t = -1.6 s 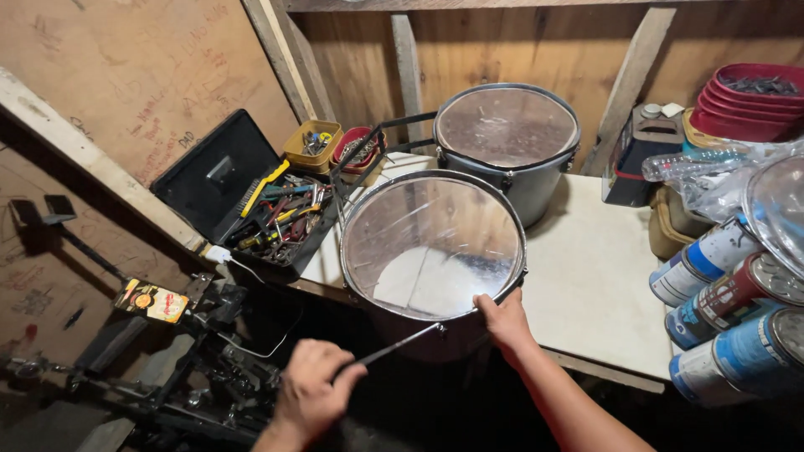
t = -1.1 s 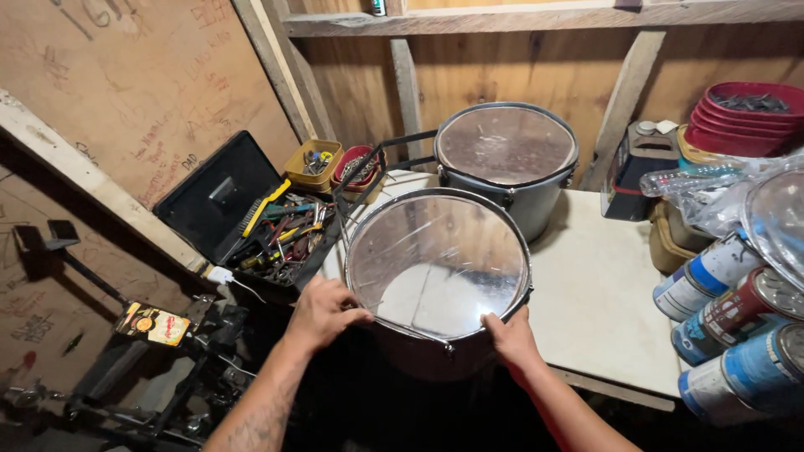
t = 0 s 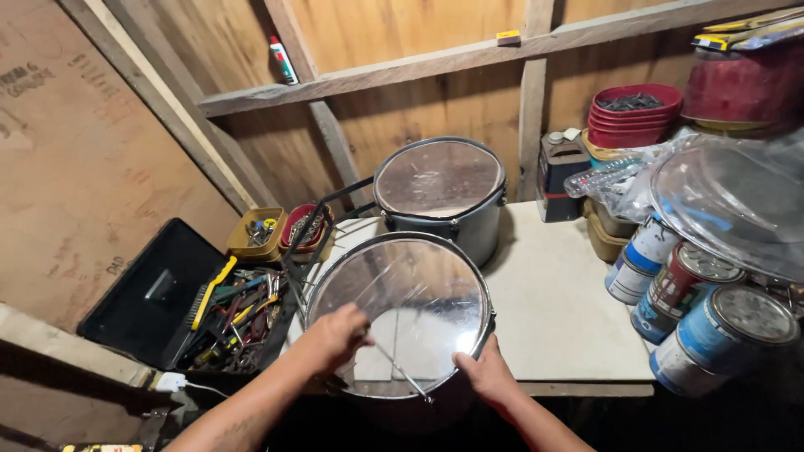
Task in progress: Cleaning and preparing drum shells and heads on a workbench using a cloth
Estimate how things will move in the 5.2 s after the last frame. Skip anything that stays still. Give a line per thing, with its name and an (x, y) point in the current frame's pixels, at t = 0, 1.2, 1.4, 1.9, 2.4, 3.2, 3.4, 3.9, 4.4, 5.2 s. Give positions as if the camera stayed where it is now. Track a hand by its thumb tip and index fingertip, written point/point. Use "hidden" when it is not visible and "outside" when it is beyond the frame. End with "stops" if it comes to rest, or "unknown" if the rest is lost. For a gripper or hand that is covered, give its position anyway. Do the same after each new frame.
twin clear-headed drums joined on a metal frame: (406, 291) (406, 292) (406, 292) (419, 300) (433, 302) stops
slim metal wrench: (396, 367) (475, 418) (474, 447) outside (426, 424) (361, 418) (325, 434) (333, 436) (343, 435) (353, 434)
left hand: (375, 343)/(360, 335) outside/(526, 425) outside outside (394, 436)/(382, 438) (362, 417)/(365, 408) (323, 446)/(324, 436) (329, 450)/(328, 441) (342, 451)/outside outside
right hand: (458, 353)/(479, 338) (482, 346)/(470, 338) (454, 359)/(471, 333) (478, 369)/(474, 346) (500, 368)/(488, 341) (504, 365)/(501, 343) stops

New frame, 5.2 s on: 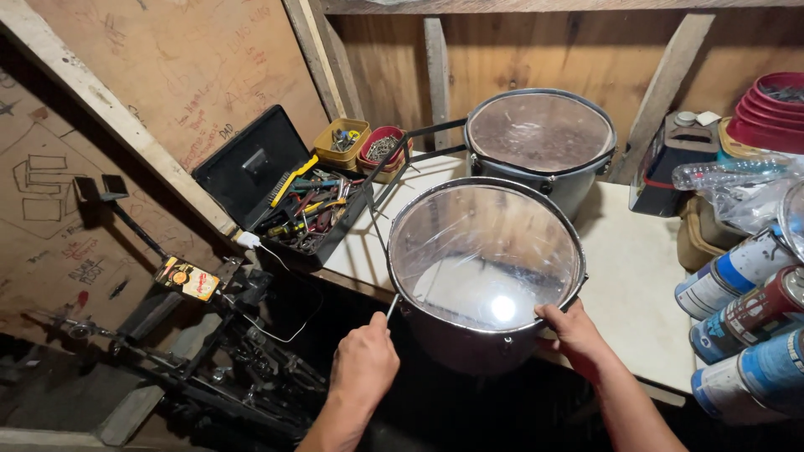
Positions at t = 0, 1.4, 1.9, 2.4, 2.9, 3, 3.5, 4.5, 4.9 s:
slim metal wrench: (387, 316) (403, 264) (434, 337) (351, 316) (394, 269) (402, 267) (436, 341) (388, 268) (428, 284)
left hand: (387, 335)/(382, 337) (405, 240)/(405, 240) (478, 361)/(451, 348) (328, 323)/(319, 324) (398, 238)/(396, 235) (414, 240)/(415, 234) (476, 363)/(460, 357) (381, 233)/(380, 240) (487, 271)/(467, 258)
right hand: (539, 309)/(542, 290) (541, 307)/(550, 288) (543, 310)/(552, 293) (541, 311)/(548, 289) (542, 308)/(552, 288) (543, 308)/(553, 288) (541, 311)/(548, 291) (542, 308)/(551, 288) (523, 301)/(546, 298)

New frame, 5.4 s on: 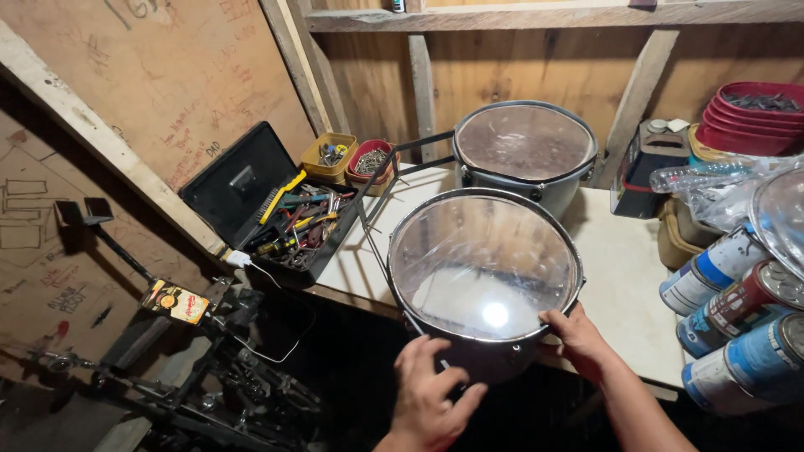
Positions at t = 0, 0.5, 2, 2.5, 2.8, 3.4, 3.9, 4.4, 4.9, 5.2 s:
twin clear-headed drums joined on a metal frame: (491, 245) (489, 245) (492, 243) (504, 249) (538, 260) (551, 264) stops
slim metal wrench: (433, 353) (367, 348) (393, 287) (325, 290) (337, 312) (409, 292) (420, 291) (422, 301) (402, 263) (430, 244)
left hand: (479, 385)/(463, 380) (342, 372)/(331, 354) (377, 246)/(384, 252) (323, 285)/(327, 272) (340, 319)/(348, 317) (392, 314)/(405, 288) (406, 323)/(416, 294) (406, 333)/(419, 300) (389, 261)/(374, 259) (427, 227)/(422, 215)
right hand: (542, 315)/(548, 294) (543, 316)/(548, 299) (534, 306)/(544, 296) (570, 318)/(584, 289) (626, 327)/(630, 293) (586, 313)/(599, 286) (583, 315)/(595, 293) (578, 320)/(587, 298) (581, 319)/(591, 296) (587, 315)/(599, 295)

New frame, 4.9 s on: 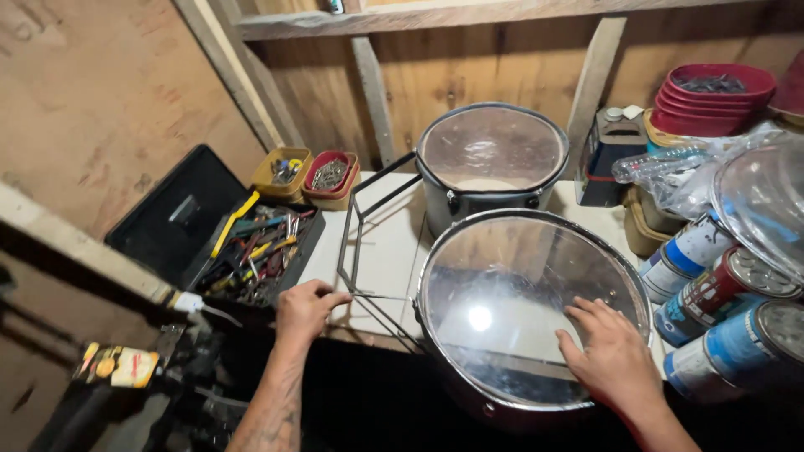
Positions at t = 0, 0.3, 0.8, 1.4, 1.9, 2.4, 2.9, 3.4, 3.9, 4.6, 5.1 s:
slim metal wrench: (366, 295) (395, 269) (443, 303) (389, 339) (383, 276) (442, 297) (425, 358) (370, 340) (389, 276) (442, 324) (423, 353)
left hand: (351, 296)/(335, 293) (389, 250)/(383, 236) (505, 321)/(493, 301) (372, 387)/(378, 377) (368, 252)/(366, 248) (520, 308)/(498, 287) (442, 399)/(440, 387) (338, 366)/(338, 351) (376, 251)/(373, 260) (510, 364)/(494, 341) (431, 396)/(416, 386)
right hand: (560, 336)/(567, 309) (566, 331)/(575, 307) (567, 329)/(574, 310) (562, 332)/(571, 313) (565, 330)/(573, 311) (581, 329)/(575, 308) (584, 332)/(576, 312) stops

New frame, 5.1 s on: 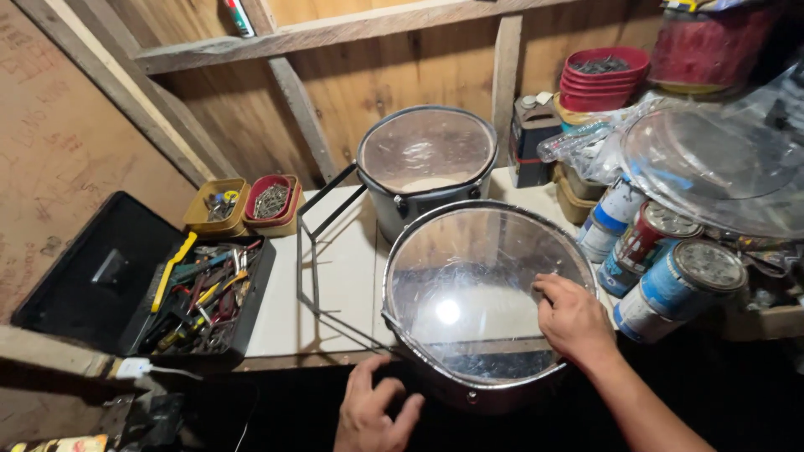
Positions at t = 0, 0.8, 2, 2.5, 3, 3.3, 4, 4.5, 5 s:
twin clear-headed drums joined on a metal frame: (480, 266) (482, 268) (482, 266) (482, 266) (485, 265) (469, 257) (465, 256) (478, 266) (477, 267)
slim metal wrench: (403, 354) (384, 297) (343, 332) (370, 301) (390, 246) (414, 265) (413, 252) (383, 281) (302, 259)
left hand: (419, 394)/(403, 389) (383, 300)/(379, 291) (336, 283)/(344, 281) (377, 299)/(376, 309) (386, 243)/(385, 252) (414, 281)/(406, 286) (401, 293)/(401, 293) (375, 288)/(371, 286) (325, 285)/(323, 289)
right hand: (548, 301)/(534, 285) (533, 306)/(521, 286) (474, 291)/(466, 261) (573, 365)/(587, 351) (544, 360)/(548, 401) (526, 349)/(546, 390) (526, 345)/(537, 389) (546, 355)/(546, 401) (544, 369)/(576, 400)

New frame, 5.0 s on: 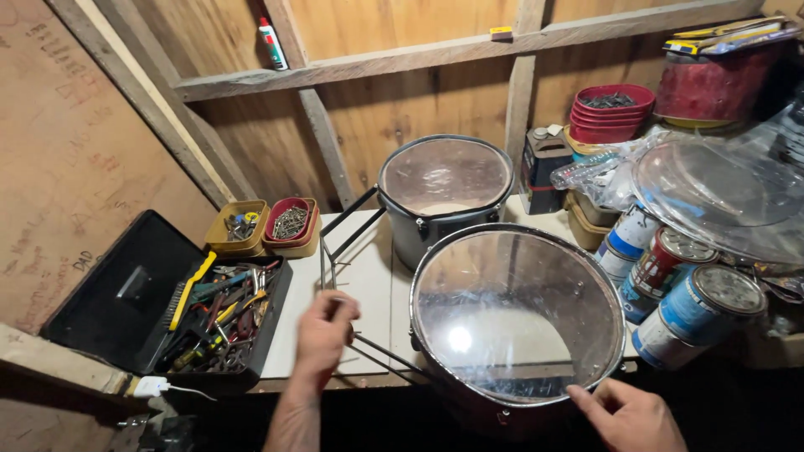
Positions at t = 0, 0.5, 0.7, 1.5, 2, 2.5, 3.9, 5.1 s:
twin clear-headed drums joined on a metal frame: (505, 289) (513, 297) (517, 299) (494, 279) stops
slim metal wrench: (334, 279) (388, 370) (400, 380) (394, 368) (390, 360) (417, 296) (423, 291) (423, 293)
left hand: (355, 305)/(354, 309) (386, 351)/(375, 357) (400, 373)/(386, 376) (441, 421)/(442, 414) (394, 363)/(393, 367) (415, 298)/(416, 304) (412, 307)/(414, 309) (417, 307)/(418, 309)

